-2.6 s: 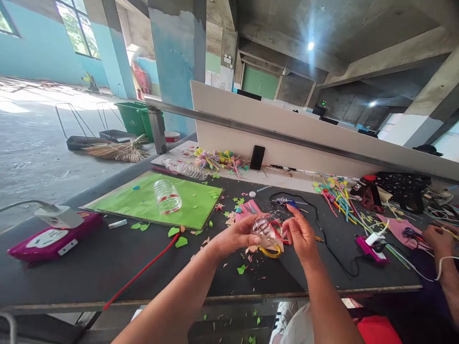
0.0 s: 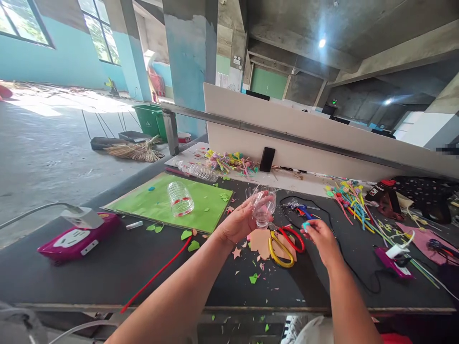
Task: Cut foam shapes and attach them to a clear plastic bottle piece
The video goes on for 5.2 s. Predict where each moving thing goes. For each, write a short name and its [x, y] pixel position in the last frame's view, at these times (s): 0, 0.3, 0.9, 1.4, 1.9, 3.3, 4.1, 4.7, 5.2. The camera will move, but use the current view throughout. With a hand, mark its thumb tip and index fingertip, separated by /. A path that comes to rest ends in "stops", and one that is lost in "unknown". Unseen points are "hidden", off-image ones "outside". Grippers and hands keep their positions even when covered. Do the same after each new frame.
clear plastic bottle top piece: [263, 208] [270, 211] [285, 231] [285, 247] [288, 238] [289, 246] [283, 230] [274, 215] [265, 205]
small teal LED light with thin wire: [306, 226] [320, 232] [324, 229] [342, 228] [338, 230] [281, 246] [254, 247] [259, 236] [261, 230]
left hand: [254, 207]/[267, 193] [264, 212]/[271, 200] [277, 242]/[288, 219] [272, 255]/[293, 234] [277, 252]/[289, 240] [284, 269]/[290, 256] [277, 262]/[288, 245] [273, 238]/[278, 227] [272, 219]/[270, 217]
right hand: [307, 226]/[305, 224] [321, 228]/[317, 221] [326, 230]/[323, 220] [340, 230]/[342, 220] [337, 232]/[339, 224] [289, 241]/[284, 242] [283, 226]/[279, 226] [305, 206]/[310, 189] [292, 255]/[295, 238]

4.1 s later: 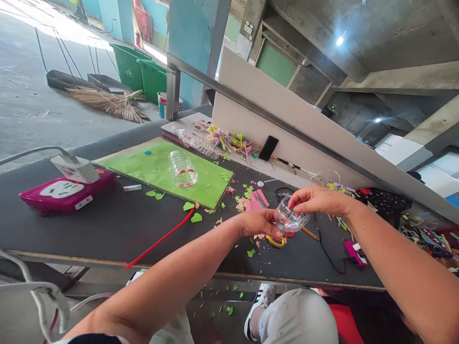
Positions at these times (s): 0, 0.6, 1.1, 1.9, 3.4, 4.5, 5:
clear plastic bottle top piece: [290, 216] [283, 202] [272, 191] [274, 191] [274, 194] [273, 195] [277, 196]
small teal LED light with thin wire: [281, 225] [275, 217] [271, 213] [273, 216] [275, 213] [276, 214] [280, 213]
left hand: [283, 241]/[290, 228] [281, 221]/[284, 213] [277, 205]/[274, 203] [278, 206]/[276, 203] [277, 208]/[275, 208] [280, 210]/[275, 209] [283, 215]/[281, 209]
right hand: [294, 212]/[289, 212] [312, 199]/[317, 185] [292, 237]/[301, 224] [267, 216]/[268, 215] [276, 217]/[274, 216] [276, 219]/[276, 216] [279, 219]/[280, 215]

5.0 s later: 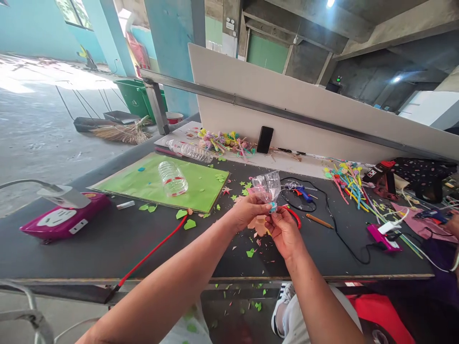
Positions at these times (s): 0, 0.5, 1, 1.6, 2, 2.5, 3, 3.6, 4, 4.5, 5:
clear plastic bottle top piece: [268, 188] [270, 191] [272, 191] [281, 201] [284, 190] [277, 189] [273, 190] [271, 191] [272, 196] [273, 200] [277, 198]
left hand: [274, 208]/[274, 202] [272, 212]/[275, 198] [274, 217]/[280, 201] [276, 226]/[283, 209] [274, 217]/[281, 205] [275, 215]/[278, 207] [274, 213]/[277, 205] [276, 214]/[278, 211] [275, 218]/[278, 212] [276, 220]/[279, 212] [260, 176]/[260, 169]

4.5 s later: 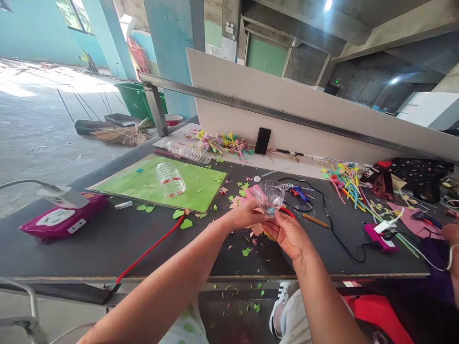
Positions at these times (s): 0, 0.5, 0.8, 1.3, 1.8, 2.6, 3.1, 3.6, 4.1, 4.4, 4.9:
clear plastic bottle top piece: [268, 200] [272, 198] [260, 207] [244, 222] [245, 233] [288, 196] [286, 195] [280, 197] [276, 198] [276, 194] [280, 194]
small teal LED light with thin wire: [270, 211] [273, 211] [268, 218] [263, 229] [263, 230] [279, 209] [278, 210] [277, 212] [277, 213] [278, 212] [284, 211]
left hand: [271, 219]/[274, 211] [255, 176]/[256, 169] [274, 195]/[283, 186] [275, 218]/[280, 214] [275, 225]/[275, 223] [274, 191]/[272, 190] [274, 194]/[270, 193] [269, 195]/[267, 196] [270, 199]/[270, 203] stops
right hand: [273, 212]/[270, 212] [276, 211]/[273, 212] [268, 215]/[267, 216] [263, 223]/[259, 226] [264, 227]/[259, 225] [280, 212]/[279, 207] [279, 213]/[278, 209] [277, 213]/[277, 210] [278, 212]/[276, 211] [280, 210]/[278, 209] [283, 208]/[285, 207]

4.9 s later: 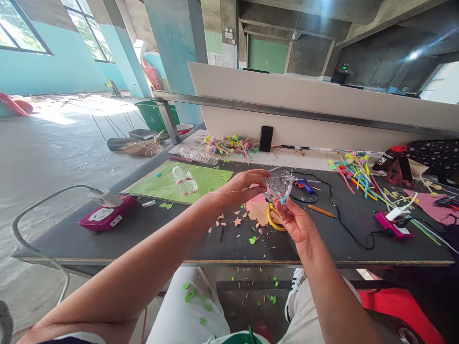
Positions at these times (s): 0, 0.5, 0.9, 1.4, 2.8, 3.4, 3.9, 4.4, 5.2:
left hand: [267, 190]/[268, 193] [267, 188]/[270, 190] [271, 188]/[271, 190] [269, 182]/[267, 181] [264, 191]/[266, 194] [262, 185]/[264, 187] [269, 178]/[266, 178] [269, 175]/[266, 177] [277, 176]/[276, 175]

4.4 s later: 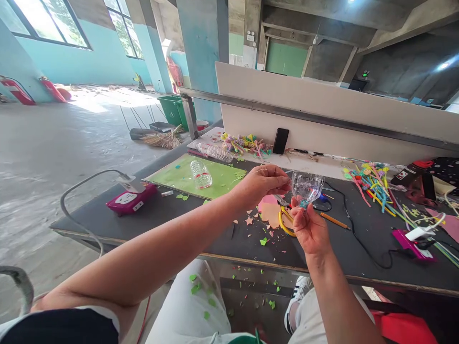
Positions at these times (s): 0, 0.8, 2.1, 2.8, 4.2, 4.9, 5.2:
clear plastic bottle top piece: [306, 189] [307, 193] [298, 189] stops
left hand: [293, 179]/[288, 180] [303, 180]/[301, 179] [294, 179]/[292, 179] [295, 185]/[294, 184] [294, 182]/[293, 183] [296, 183]/[293, 185] [293, 180]/[289, 182]

